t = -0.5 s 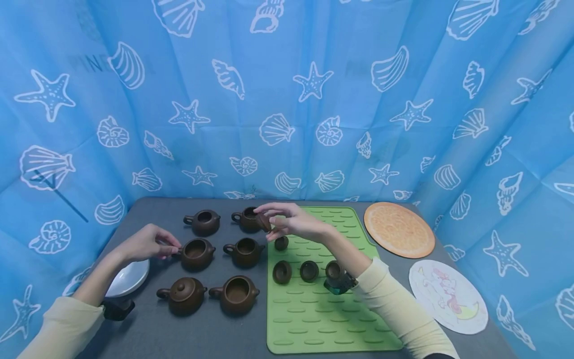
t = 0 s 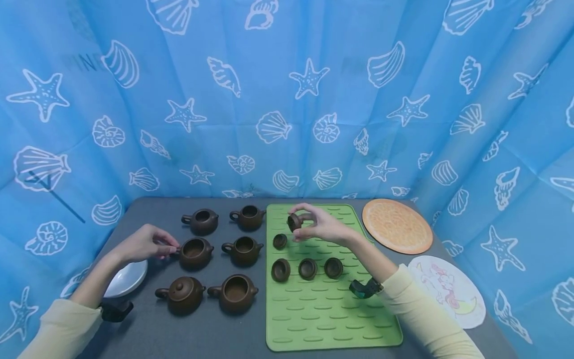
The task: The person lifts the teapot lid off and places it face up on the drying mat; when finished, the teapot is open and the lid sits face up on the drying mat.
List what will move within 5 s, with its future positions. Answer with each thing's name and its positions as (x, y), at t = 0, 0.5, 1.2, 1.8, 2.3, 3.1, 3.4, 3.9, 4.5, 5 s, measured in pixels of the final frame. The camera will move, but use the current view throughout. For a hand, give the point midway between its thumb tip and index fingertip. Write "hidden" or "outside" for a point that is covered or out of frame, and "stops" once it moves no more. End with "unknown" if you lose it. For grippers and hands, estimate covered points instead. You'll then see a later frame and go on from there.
brown clay teapot lid: (294, 222) (306, 228) (304, 240) stops
left hand: (183, 250) (183, 249) (183, 249) (182, 248) (178, 247) (175, 264) (173, 274) (171, 285) (173, 290) (173, 290)
right hand: (297, 223) (310, 228) (308, 240) (306, 241) (306, 239) (294, 228) (275, 232) (234, 246) (188, 279) (185, 288)

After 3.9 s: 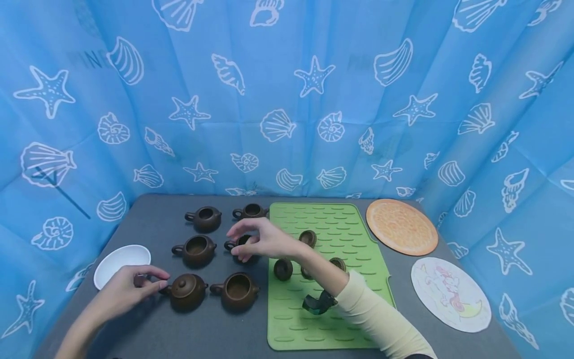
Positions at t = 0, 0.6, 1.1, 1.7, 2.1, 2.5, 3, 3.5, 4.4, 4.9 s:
brown clay teapot lid: (184, 285) (184, 285) (182, 287) (182, 287) (199, 275) (233, 256) (284, 232) (313, 223) (329, 240) (329, 240)
right hand: (236, 245) (190, 277) (187, 285) (187, 285) (207, 274) (241, 254) (289, 227) (315, 226) (333, 237) (334, 241)

